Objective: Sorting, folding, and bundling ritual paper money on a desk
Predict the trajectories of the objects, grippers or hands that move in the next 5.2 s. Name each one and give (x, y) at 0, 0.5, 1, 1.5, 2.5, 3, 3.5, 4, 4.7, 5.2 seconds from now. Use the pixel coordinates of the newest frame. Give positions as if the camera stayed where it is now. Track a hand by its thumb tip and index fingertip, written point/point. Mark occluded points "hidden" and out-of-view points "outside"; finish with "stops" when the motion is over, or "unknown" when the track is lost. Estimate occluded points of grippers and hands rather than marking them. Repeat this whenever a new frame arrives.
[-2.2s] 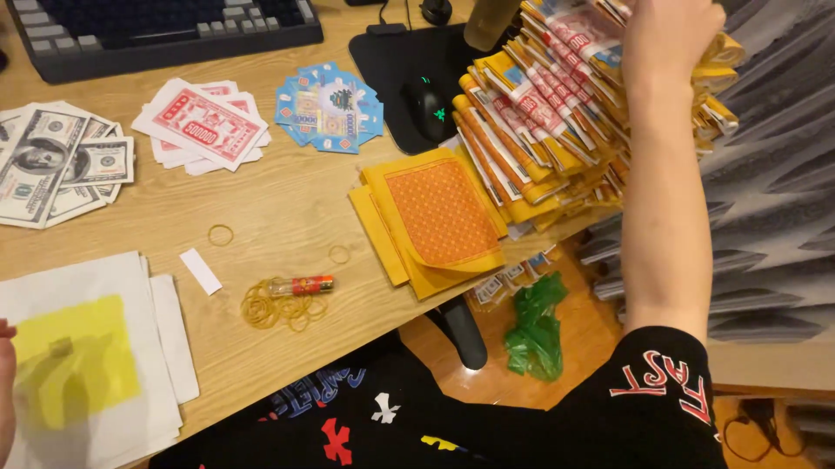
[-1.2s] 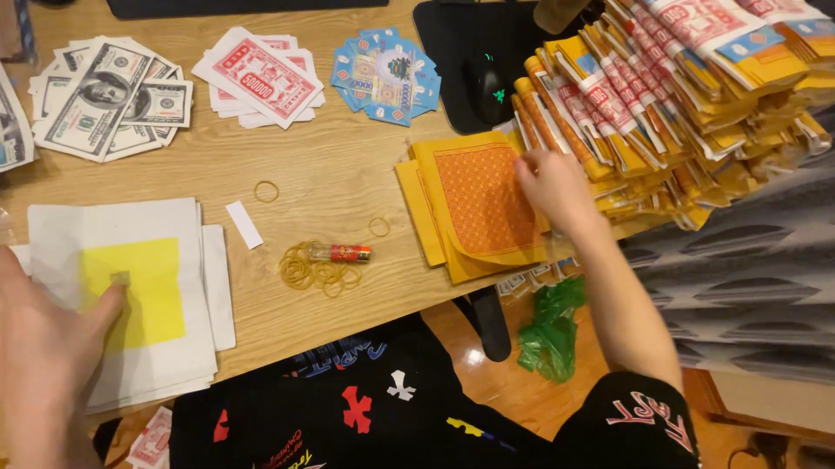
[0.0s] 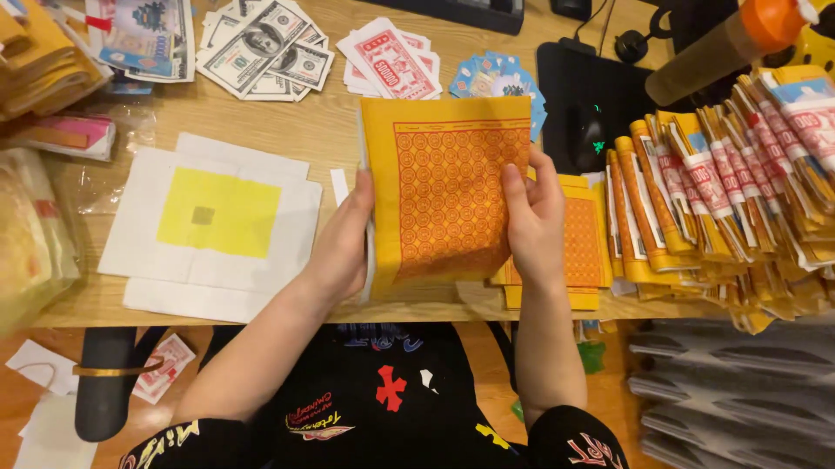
orange patterned joss paper stack: (446, 193) (529, 183) (462, 133) (465, 268) (405, 208) (349, 201) (354, 211) (368, 244) (396, 140) (474, 157)
white joss paper with yellow square: (367, 215) (449, 197) (441, 214) (336, 279) hidden hidden hidden hidden (411, 88) hidden
blue ritual banknote: (496, 83) (496, 83) (496, 83) (496, 83) (496, 83) (496, 83) (484, 95) (378, 196) hidden hidden
left hand: (372, 171)/(410, 158) (448, 260)/(493, 220) (376, 208)/(354, 160) (343, 250)/(402, 265) (389, 194)/(381, 169) (340, 200)/(335, 183) (343, 202)/(341, 186) (358, 200)/(357, 177) (381, 196)/(359, 141) (285, 46)/(281, 30)
right hand: (521, 177)/(519, 159) (562, 211)/(512, 155) (522, 207)/(536, 172) (548, 257)/(525, 248) (406, 201)/(420, 157) (514, 80)/(513, 89) (505, 98)/(519, 85) (398, 210)/(380, 211) (396, 229)/(408, 159) (457, 168)/(457, 141)

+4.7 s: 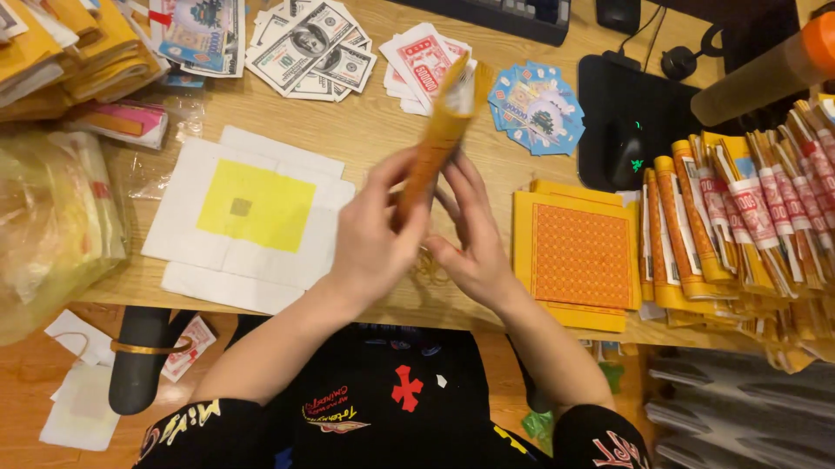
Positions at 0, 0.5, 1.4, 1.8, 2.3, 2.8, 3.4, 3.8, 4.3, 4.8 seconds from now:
orange patterned joss paper stack: (437, 143) (512, 164) (503, 142) (532, 131) (584, 181) (578, 193) (572, 191) (572, 185) (564, 188) (559, 149)
white joss paper with yellow square: (459, 94) hidden hidden hidden (565, 169) (560, 177) hidden hidden hidden (548, 119)
imitation hundred-dollar bill: (301, 47) (313, 37) (474, 151) (504, 159) (592, 195) (585, 200) (579, 201) (578, 197) (569, 196) (565, 165)
red and white ritual banknote: (424, 65) (424, 65) (424, 65) (424, 65) (424, 65) (424, 65) (446, 69) (449, 74) (430, 67) (517, 83)
left hand: (420, 198)/(404, 143) (334, 45)/(331, 30) (463, 183)/(479, 156) (494, 210)/(505, 172) (443, 83)/(451, 76) (436, 92)/(468, 52) (436, 79)/(462, 58) (438, 71)/(454, 63) (438, 87)/(437, 85) (513, 85)/(506, 98)
right hand: (433, 232)/(450, 163) (497, 176)/(498, 149) (472, 164)/(486, 137) (497, 173)/(497, 142) (599, 191)/(606, 170) (589, 198)/(598, 177) (582, 195)/(593, 173) (583, 192)/(593, 167) (578, 189)/(592, 168) (573, 160)/(588, 133)

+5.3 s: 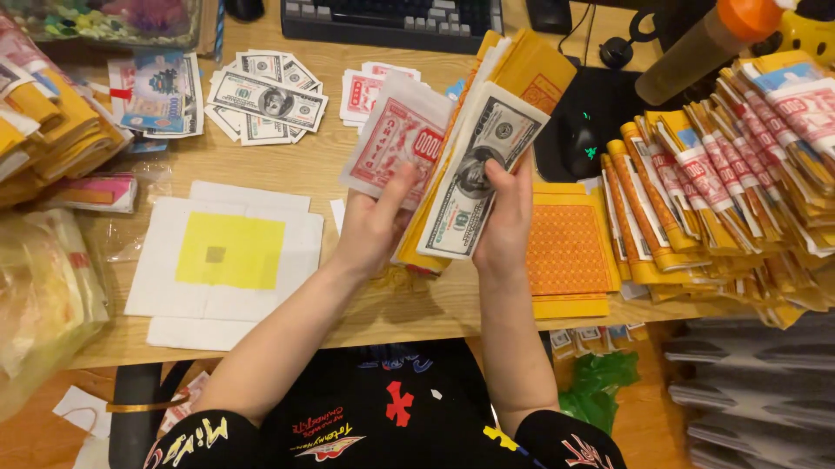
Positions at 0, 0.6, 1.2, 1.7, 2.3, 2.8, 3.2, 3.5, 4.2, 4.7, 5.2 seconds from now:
orange patterned joss paper stack: (485, 154) (477, 144) (499, 157) (450, 168) (230, 174) (305, 231) (405, 284) (404, 293) (412, 234) (405, 208) (461, 205)
imitation hundred-dollar bill: (481, 171) (468, 169) (468, 189) (427, 207) (243, 200) (307, 259) (399, 305) (396, 312) (410, 262) (427, 244) (442, 228)
red and white ritual banknote: (402, 143) (404, 142) (420, 163) (408, 224) (245, 219) (302, 268) (385, 301) (384, 309) (402, 264) (412, 242) (421, 221)
yellow rubber band: hidden hidden hidden hidden (435, 228) (446, 246) (455, 262) (451, 290) hidden hidden hidden
left hand: (411, 165)/(414, 141) (372, 157)/(376, 143) (422, 182)/(388, 118) (393, 189)/(413, 160) (230, 178)/(240, 169) (310, 241)/(301, 234) (418, 295)/(410, 284) (417, 299)/(408, 292) (402, 258)/(381, 239) (421, 257)/(423, 259) (334, 218)/(345, 193)
right hand: (495, 160)/(518, 125) (485, 154)/(505, 121) (445, 192)/(511, 159) (420, 222)/(460, 179) (432, 220)/(424, 216) (456, 251)/(457, 249) (437, 268)/(438, 269) (471, 286)/(474, 310) (419, 252)/(429, 215) (410, 229)/(418, 205) (471, 216)/(497, 186)

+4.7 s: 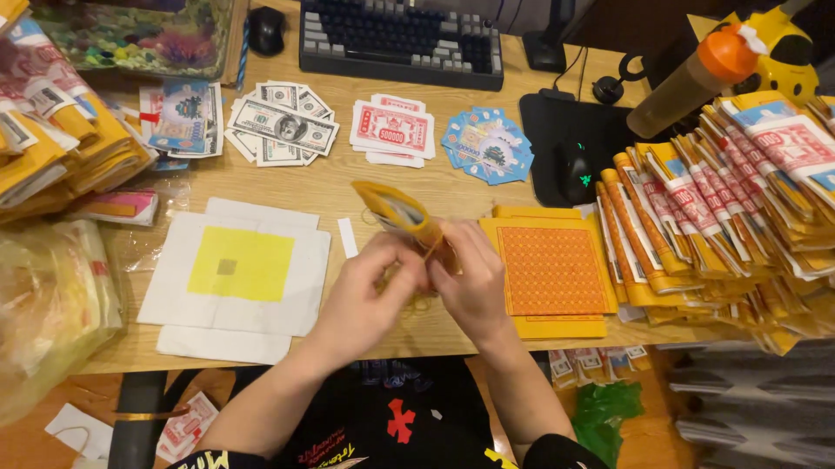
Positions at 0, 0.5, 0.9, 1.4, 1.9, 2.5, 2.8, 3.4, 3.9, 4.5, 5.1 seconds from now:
orange patterned joss paper stack: (411, 228) (460, 228) (383, 210) (384, 178) (564, 167) (821, 152) stops
imitation hundred-dollar bill: (430, 262) (445, 247) (393, 235) (383, 205) hidden hidden hidden hidden hidden hidden hidden
red and white ritual banknote: (418, 256) (424, 238) (349, 239) (388, 212) hidden hidden hidden hidden hidden hidden hidden
orange patterned joss paper stack: (548, 268) (548, 268) (548, 268) (548, 268) (548, 268) (548, 268) (548, 268) (548, 268) (545, 242) (542, 245) (539, 245)
left hand: (426, 269)/(428, 272) (348, 231)/(358, 209) (364, 212)/(369, 219) (340, 224)/(348, 191) (255, 219)/(271, 203) (216, 255)/(215, 241) (223, 263)/(204, 247) (265, 265)/(281, 220) (268, 264)/(283, 225) (257, 256)/(277, 218) (264, 262)/(254, 247)
right hand: (416, 246)/(423, 223) (473, 236)/(497, 209) (426, 248)/(415, 245) (427, 253)/(443, 219) unknown

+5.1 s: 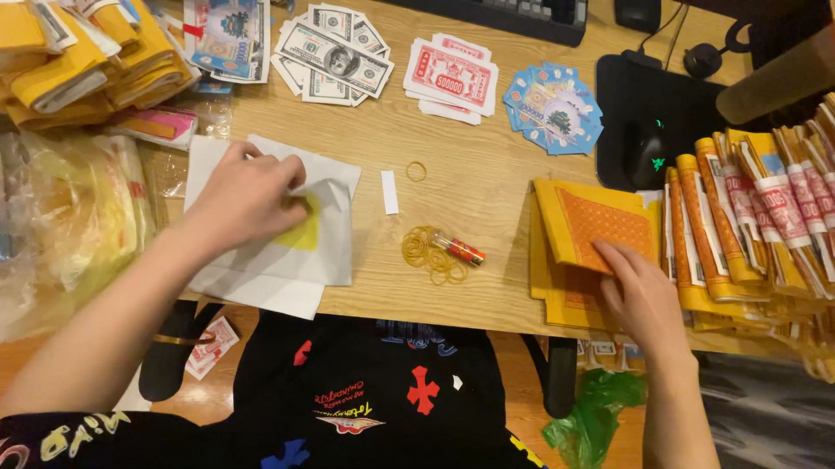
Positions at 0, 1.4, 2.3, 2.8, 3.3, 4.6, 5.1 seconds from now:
orange patterned joss paper stack: (598, 228) (531, 104) (500, 132) (513, 189) (505, 174) (548, 209) (540, 202)
white joss paper with yellow square: (277, 211) (489, 200) (476, 225) (498, 236) (485, 217) hidden hidden
left hand: (301, 204)/(292, 187) (461, 144)/(458, 153) (456, 177)/(452, 188) (461, 208)/(465, 178) (417, 203)/(436, 189) (294, 61)/(333, 36) (323, 71)/(335, 36)
right hand: (613, 276)/(598, 241) (562, 216)/(550, 174) (534, 225)/(536, 200) (549, 216)/(537, 206) (559, 222)/(556, 195) (545, 195)/(530, 177) (533, 191)/(519, 175)

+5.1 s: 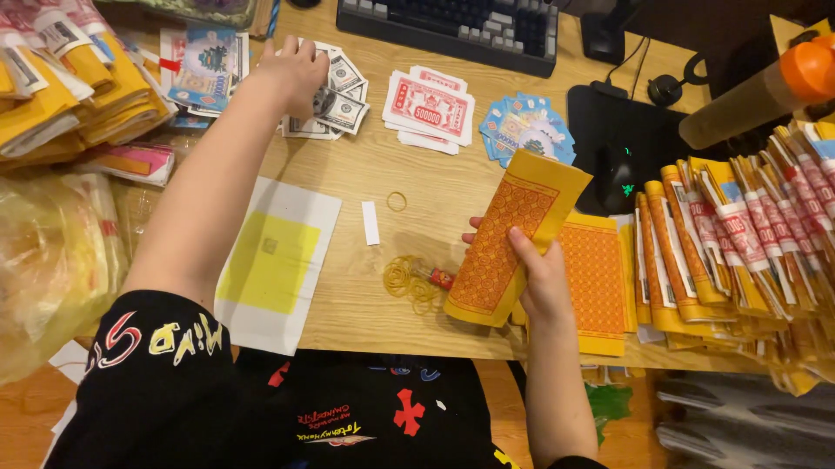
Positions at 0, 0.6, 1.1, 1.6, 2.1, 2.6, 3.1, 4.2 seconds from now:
orange patterned joss paper stack: (517, 238) (489, 226) (449, 220) (406, 235) (404, 247) (391, 245) (391, 234) (339, 225)
imitation hundred-dollar bill: (326, 104) (364, 96) (441, 233) (405, 243) (402, 248) (387, 248) (377, 249) (327, 231)
blue ritual banknote: (527, 132) (527, 132) (527, 132) (527, 132) (527, 140) (541, 119) (434, 287) hidden
left hand: (303, 107)/(315, 72) (340, 106)/(343, 113) (425, 228)/(419, 230) (394, 233)/(398, 215) (393, 243)/(401, 224) (383, 239)/(390, 223) (373, 231)/(388, 213) (330, 225)/(338, 202)
right hand: (510, 230)/(496, 212) (497, 213)/(487, 185) (467, 206)/(461, 170) (490, 157)/(471, 147) (521, 166)/(535, 130) (539, 139)/(561, 136) (415, 237)/(409, 222) (428, 148)/(422, 107)

